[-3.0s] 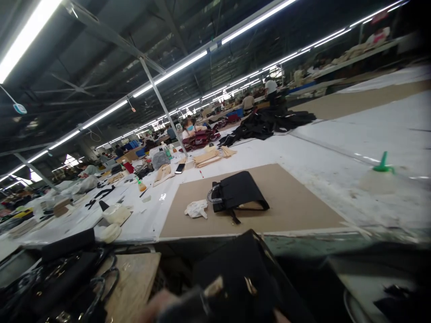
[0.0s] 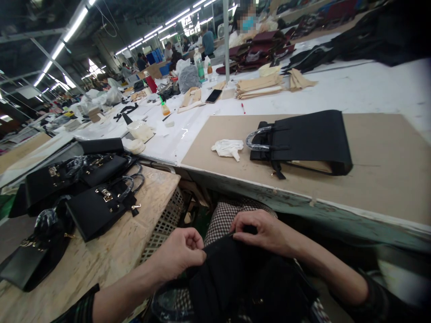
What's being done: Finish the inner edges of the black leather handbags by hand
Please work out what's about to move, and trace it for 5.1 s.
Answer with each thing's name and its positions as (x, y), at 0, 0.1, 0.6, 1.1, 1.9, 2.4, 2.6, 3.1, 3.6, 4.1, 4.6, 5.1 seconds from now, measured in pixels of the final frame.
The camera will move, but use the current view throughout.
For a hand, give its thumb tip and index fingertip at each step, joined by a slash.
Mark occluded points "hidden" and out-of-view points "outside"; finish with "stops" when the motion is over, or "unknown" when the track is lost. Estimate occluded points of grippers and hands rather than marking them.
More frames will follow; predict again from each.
black leather handbag with gold clasp: (239, 280) (240, 278) (242, 273) (245, 275) (251, 290) (246, 288) (241, 285) (231, 270) (250, 281) (272, 273) (275, 269) (270, 270)
left hand: (207, 256)/(202, 252) (203, 253)/(200, 251) (204, 250)/(199, 249) (207, 247)/(202, 246) (217, 257)/(207, 262) (212, 253)/(203, 256) (238, 251)/(232, 240) (236, 242)/(228, 233) (208, 245)/(209, 239) (252, 242)/(255, 232) (261, 250)/(255, 248) (264, 251)/(256, 249)
right hand: (235, 236)/(239, 238) (235, 234)/(238, 236) (236, 229)/(237, 232) (239, 228)/(240, 232) (246, 241)/(239, 228) (244, 242)/(237, 232) (240, 242)/(237, 232) (270, 273)/(269, 234) (318, 303)/(295, 271) (316, 290)/(308, 279) (316, 273)/(315, 261) (317, 271)/(305, 268)

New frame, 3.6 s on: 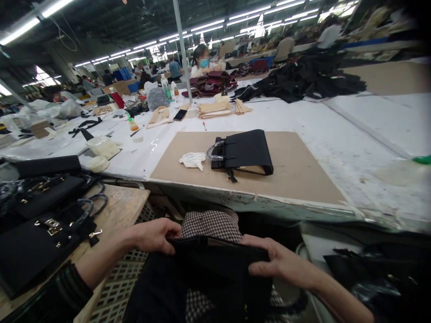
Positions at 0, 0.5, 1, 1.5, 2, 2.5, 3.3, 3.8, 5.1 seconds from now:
black leather handbag with gold clasp: (209, 274) (225, 261) (227, 256) (224, 259) (226, 259) (226, 260) (229, 264) (232, 266) (233, 261)
left hand: (172, 252)/(173, 246) (209, 238)/(213, 229) (216, 243)/(212, 243) (218, 243)/(213, 243) (216, 245)/(210, 243) (216, 245)/(211, 243) (221, 238)/(213, 239) (224, 254)/(222, 255) (234, 240)/(222, 239)
right hand: (255, 273)/(242, 254) (254, 265)/(250, 258) (255, 252)/(253, 242) (257, 250)/(250, 250) (255, 255)/(253, 249) (258, 253)/(252, 241) (257, 249)/(259, 262) (256, 267)/(245, 264) (257, 254)/(246, 234)

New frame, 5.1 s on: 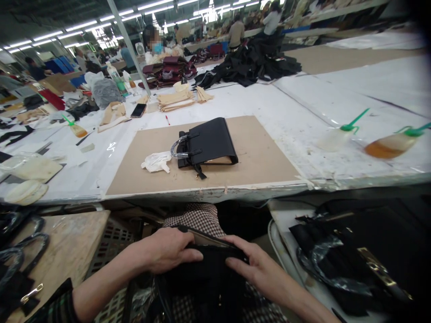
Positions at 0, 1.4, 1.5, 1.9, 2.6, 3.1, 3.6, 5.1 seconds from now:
black leather handbag with gold clasp: (204, 280) (205, 278) (205, 278) (207, 281) (204, 294) (195, 290) (195, 291) (203, 280)
left hand: (202, 255)/(192, 254) (191, 236)/(188, 239) (191, 235)/(188, 239) (191, 239)/(188, 243) (189, 248)/(186, 250) (169, 248)/(164, 252) (169, 246)/(162, 252) (175, 250)/(181, 245)
right hand: (228, 261)/(216, 240) (225, 249)/(219, 247) (225, 249)/(219, 248) (219, 251)/(225, 264) (203, 269)/(191, 261) (190, 259)/(189, 261) (187, 261)/(177, 265) (195, 239)/(192, 244)

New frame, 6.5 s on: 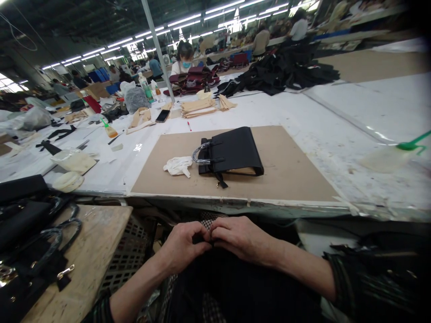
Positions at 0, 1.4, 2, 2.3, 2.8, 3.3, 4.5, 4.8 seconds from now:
black leather handbag with gold clasp: (236, 285) (237, 290) (237, 286) (236, 282) (237, 285) (238, 287) (232, 293) (224, 281)
left hand: (208, 248)/(210, 244) (206, 242)/(207, 244) (211, 240)/(215, 239) (212, 241)/(216, 244) (216, 244)/(215, 244) (215, 243)/(220, 244) (202, 245)/(204, 257) (197, 248)/(197, 261)
right hand: (218, 243)/(214, 242) (220, 241)/(219, 244) (217, 240)/(215, 230) (220, 250)/(219, 248) (224, 247)/(234, 253) (226, 246)/(231, 255) (216, 247)/(220, 259) (216, 248)/(231, 259)

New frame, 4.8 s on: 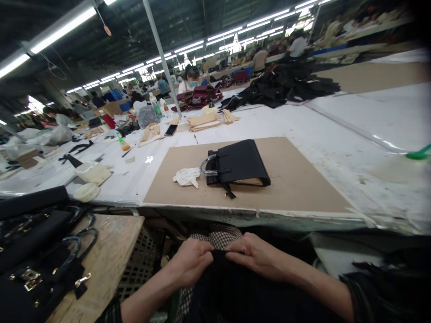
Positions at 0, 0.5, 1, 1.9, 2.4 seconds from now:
black leather handbag with gold clasp: (239, 292) (215, 267) outside outside outside
left hand: (210, 258)/(211, 271) (210, 291)/(217, 285) outside/(206, 318) outside (162, 315)/outside
right hand: (229, 258)/(245, 269) (227, 272)/(222, 274) (224, 315)/(227, 311) (240, 299)/(249, 306) (232, 305)/(238, 311)

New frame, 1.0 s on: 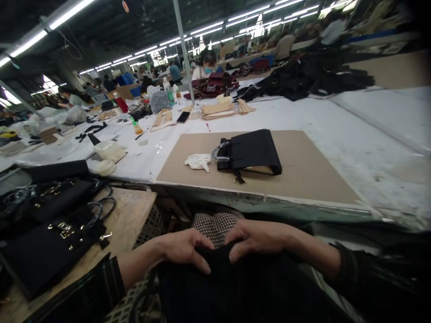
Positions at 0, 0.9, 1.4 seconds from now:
black leather handbag with gold clasp: (232, 287) (242, 280) (234, 289)
left hand: (212, 273)/(215, 263) (201, 270)/(195, 268) (180, 256)/(183, 275)
right hand: (233, 259)/(233, 259) (246, 252)/(251, 260) (239, 254)/(242, 262)

